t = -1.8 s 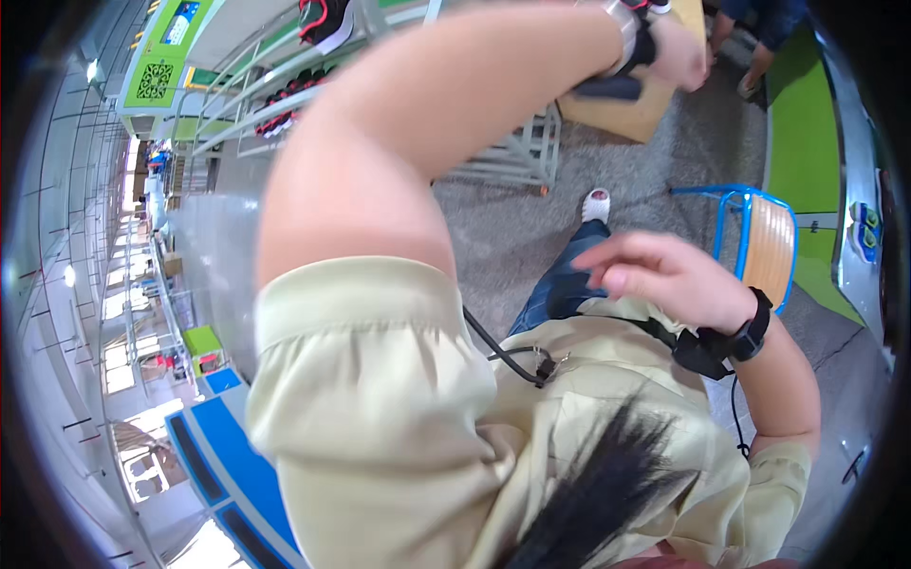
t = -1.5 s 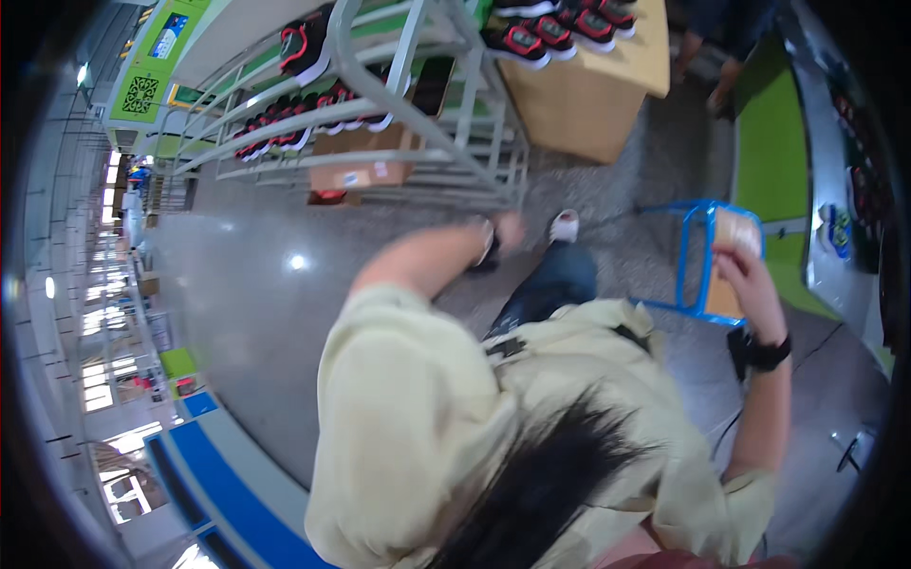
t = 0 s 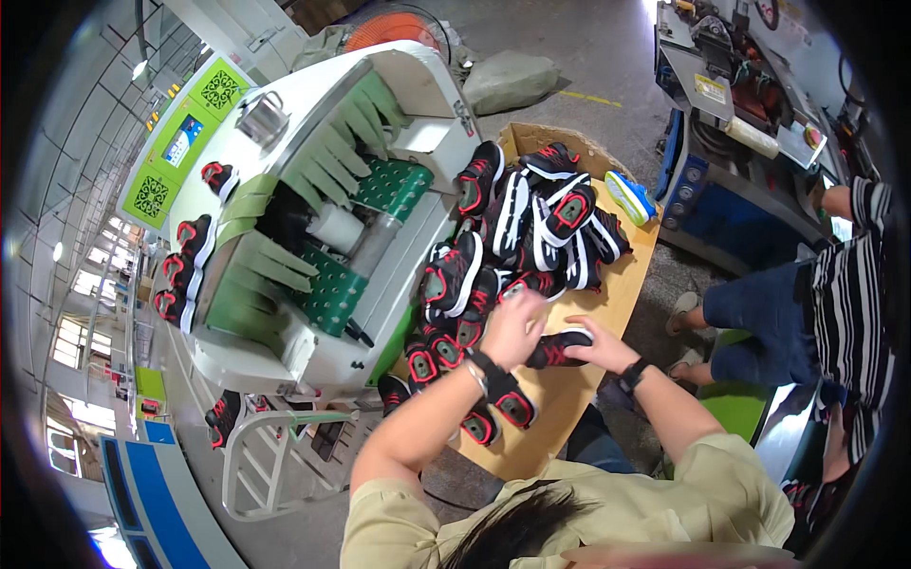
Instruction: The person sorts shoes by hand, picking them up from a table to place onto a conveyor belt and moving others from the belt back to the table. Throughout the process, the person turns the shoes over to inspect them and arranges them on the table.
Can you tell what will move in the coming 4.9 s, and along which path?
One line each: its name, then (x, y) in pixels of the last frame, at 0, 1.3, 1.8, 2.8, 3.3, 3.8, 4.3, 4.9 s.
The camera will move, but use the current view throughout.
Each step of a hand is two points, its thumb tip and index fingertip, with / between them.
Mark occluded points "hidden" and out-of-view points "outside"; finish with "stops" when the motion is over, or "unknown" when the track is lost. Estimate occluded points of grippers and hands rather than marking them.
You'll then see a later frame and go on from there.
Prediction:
black and red sneaker: (558, 350) (584, 337) stops
black and red sneaker: (455, 273) (453, 295) (409, 377) (378, 284) (295, 261) (295, 261) hidden hidden
black and red sneaker: (567, 209) (574, 253) (553, 289) (441, 187) (358, 161) stops
black and red sneaker: hidden hidden hidden hidden hidden (646, 233) (352, 268) (314, 257)
black and red sneaker: hidden hidden hidden hidden (601, 228) (601, 228) (610, 224) (381, 175)
left hand: (545, 316)/(544, 303) (452, 296)/(419, 293) (415, 381)/(380, 384) (396, 302)/(361, 295) (404, 329)/(385, 306) (606, 308)/(586, 263) (380, 278)/(334, 280) (391, 306)/(342, 293)
right hand: (569, 352)/(572, 316) (588, 280)/(595, 238) (571, 312)/(577, 267) (463, 200)/(468, 156) (596, 191)/(613, 164) (640, 240)/(651, 221) (615, 239)/(628, 238) (401, 195)/(399, 153)

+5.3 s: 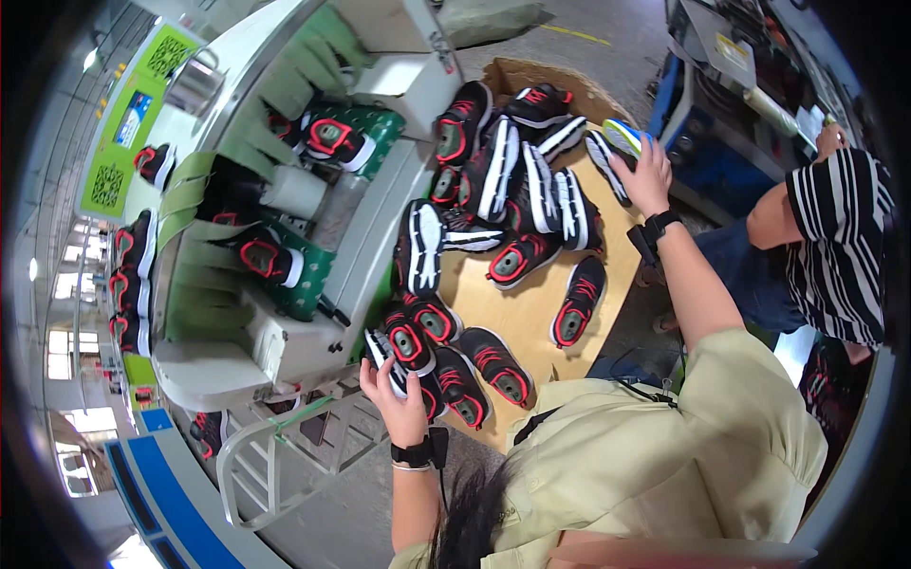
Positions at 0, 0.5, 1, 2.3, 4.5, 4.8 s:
black and red sneaker: (578, 302) (578, 302) (577, 300) (350, 179) hidden hidden
black and red sneaker: (609, 168) (643, 197) (462, 332) (275, 285) hidden hidden
black and red sneaker: (522, 259) (522, 259) (522, 259) (522, 259) (289, 278) (277, 282)
black and red sneaker: hidden hidden hidden hidden (301, 168) (311, 184)
left hand: (414, 375)/(395, 358) (567, 313)/(563, 289) (446, 341)/(454, 331) (385, 345)/(364, 327) (312, 274)/(272, 292) (288, 273)/(254, 294)
right hand: (596, 172)/(622, 145) (634, 227)/(654, 210) (557, 334)/(594, 284) (545, 167)/(556, 137) (363, 163)/(347, 121) (458, 161)/(456, 112)

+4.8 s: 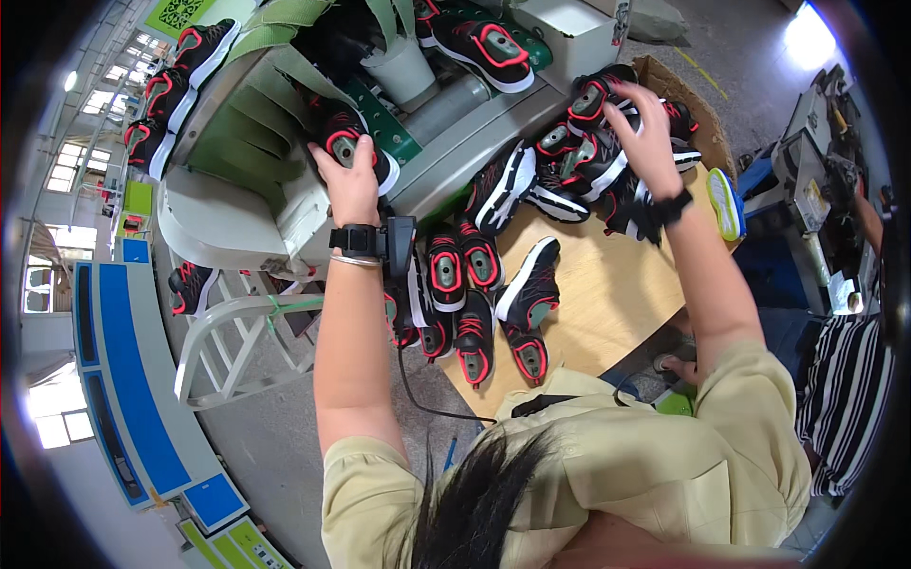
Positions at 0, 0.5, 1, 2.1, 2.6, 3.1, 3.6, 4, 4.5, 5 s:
black and red sneaker: (349, 142) (335, 115) (335, 115) (335, 115) (335, 115) (335, 115) hidden hidden hidden hidden
black and red sneaker: (530, 284) (544, 267) (572, 290) (553, 301) (553, 301) (553, 301) (553, 301) (553, 288) (552, 298) (552, 298)
black and red sneaker: hidden (650, 273) (650, 267) (592, 273) (588, 271) (514, 222) (350, 119) stops
black and red sneaker: hidden hidden (711, 200) (626, 294) (623, 302) (623, 302) (623, 302) (627, 293) (590, 293) (592, 300)
black and red sneaker: hidden (621, 180) (621, 180) (621, 180) (621, 180) (632, 163) (491, 29) hidden hidden hidden
black and red sneaker: hidden hidden hidden hidden hidden hidden hidden hidden (535, 225) (578, 242)
left hand: (367, 138)/(313, 144) (543, 313)/(545, 253) (569, 302)/(549, 267) (598, 307)/(586, 261) (604, 311)/(586, 262) (489, 217)/(471, 186) (457, 197)/(436, 166) (579, 355)/(585, 317) (613, 330)/(597, 282) (611, 333)/(601, 284)
right hand: (594, 124)/(615, 82) (650, 298)/(666, 259) (631, 308)/(660, 261) (621, 311)/(637, 287) (611, 198)/(621, 158) (644, 198)/(657, 141) (555, 124)/(531, 108) (620, 312)/(647, 277) (599, 255)/(607, 225) (598, 262)/(594, 229)

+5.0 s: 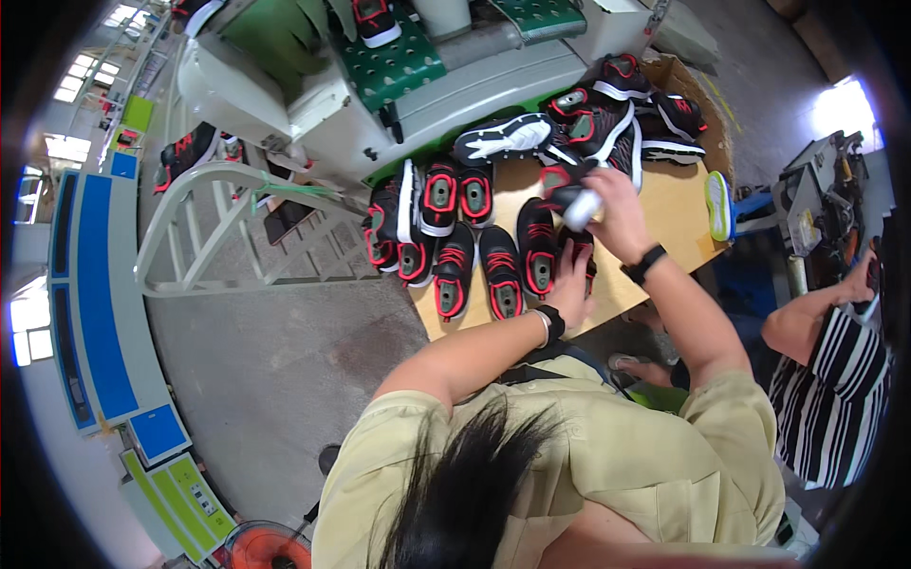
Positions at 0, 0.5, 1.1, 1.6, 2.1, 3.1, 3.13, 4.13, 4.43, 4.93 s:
black and red sneaker: (537, 245) (537, 245) (537, 245) (537, 245) (537, 245) (544, 227) (544, 226) (523, 230) stops
black and red sneaker: (576, 256) (588, 254) (446, 82) (398, 34) (401, 13) (401, 13) (401, 13) hidden hidden hidden
black and red sneaker: (572, 196) (651, 262) (670, 216) (615, 63) outside hidden hidden hidden hidden hidden
black and red sneaker: hidden hidden hidden hidden (624, 200) (594, 253) (585, 250) (576, 231) (436, 205) (404, 195)
black and red sneaker: (623, 154) (623, 154) (623, 154) (623, 154) (623, 154) (623, 154) (623, 154) (609, 260) (588, 238) (593, 251)
left hand: (588, 298)/(587, 245) (587, 263)/(580, 215) (443, 82)/(415, 37) (441, 63)/(392, 38) (472, 272)/(477, 255) (550, 266)/(536, 221) (551, 266)/(541, 220) (585, 247)/(564, 213) (443, 241)/(418, 176) (409, 217)/(386, 162)
right hand: (589, 218)/(591, 183) (644, 297)/(650, 292) (678, 246)/(693, 215) (622, 82)/(650, 54) (594, 107)/(609, 79) (572, 298)/(595, 256) (571, 290)/(589, 251) (621, 281)/(630, 248) (581, 264)/(587, 225) (506, 301)/(511, 251)

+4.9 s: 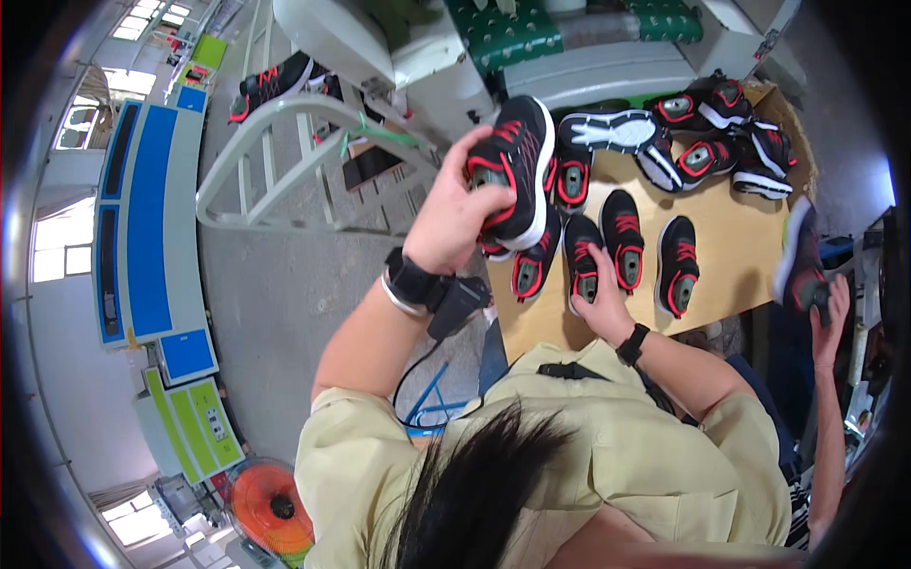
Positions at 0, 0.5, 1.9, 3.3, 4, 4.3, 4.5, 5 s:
black and red sneaker: (622, 239) (622, 239) (460, 267) outside stops
black and red sneaker: (515, 171) outside hidden hidden hidden hidden hidden hidden
black and red sneaker: (676, 266) (676, 266) (676, 266) (676, 266) (545, 275) (463, 244) (446, 188) (510, 47)
black and red sneaker: (584, 260) (650, 5) hidden hidden hidden hidden hidden hidden
black and red sneaker: hidden hidden hidden (674, 242) (620, 242) (620, 224) stops
black and red sneaker: (534, 176) (534, 176) (534, 176) (534, 176) (534, 176) (535, 176) (541, 173) (656, 15)
left hand: (512, 194)/(492, 132) outside (472, 306)/(441, 246) (614, 288)/(607, 246) (551, 289)/(544, 236) (470, 271)/(451, 208) (463, 208)/(431, 158) (541, 68)/(492, 19)
right hand: (578, 295)/(593, 245) (675, 31)/outside (510, 288)/(537, 236) (678, 274)/(699, 241) (598, 249)/(612, 197) (518, 182)/(555, 171) (531, 179)/(564, 170) (690, 50)/(688, 21)

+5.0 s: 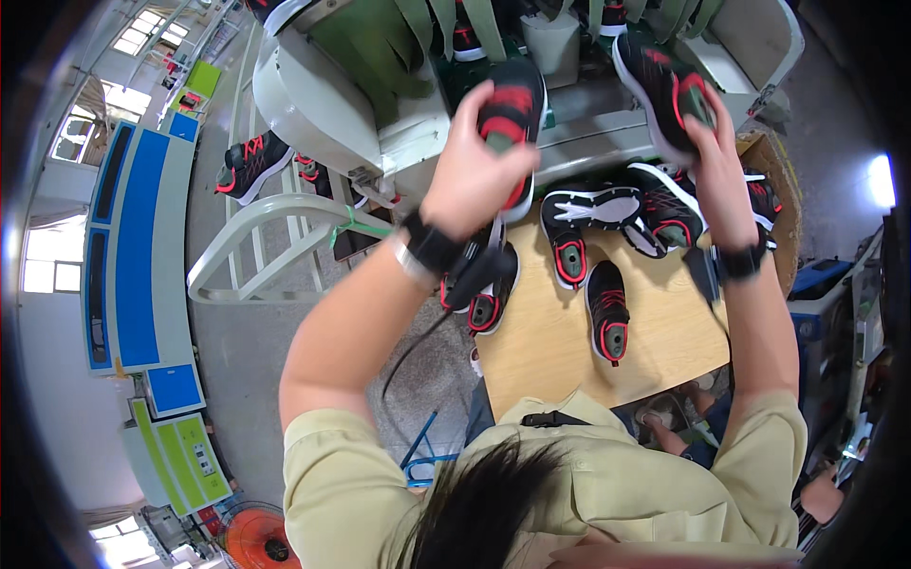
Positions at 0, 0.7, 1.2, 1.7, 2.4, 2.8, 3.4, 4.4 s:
black and red sneaker: (510, 131) hidden hidden (497, 62) hidden hidden hidden hidden
black and red sneaker: (608, 310) (606, 309) (590, 352) (546, 247) (515, 82) hidden hidden hidden
black and red sneaker: (662, 92) hidden hidden (645, 48) hidden hidden hidden hidden
black and red sneaker: (567, 249) (567, 249) (573, 246) (618, 330) (667, 64) (664, 65) hidden hidden
left hand: (540, 155)/(491, 92) (556, 350)/(552, 324) (566, 377)/(585, 342) (544, 259)/(523, 189) (550, 95)/(486, 64) (534, 111)/(520, 79) (495, 271)/(454, 243) (495, 273)/(468, 244)
right hand: (693, 128)/(692, 90) (588, 346)/(621, 299) (567, 253)/(593, 216) (628, 359)/(638, 316) (671, 86)/(695, 61) (696, 139)/(697, 116) (626, 376)/(625, 344) (752, 272)/(781, 260)

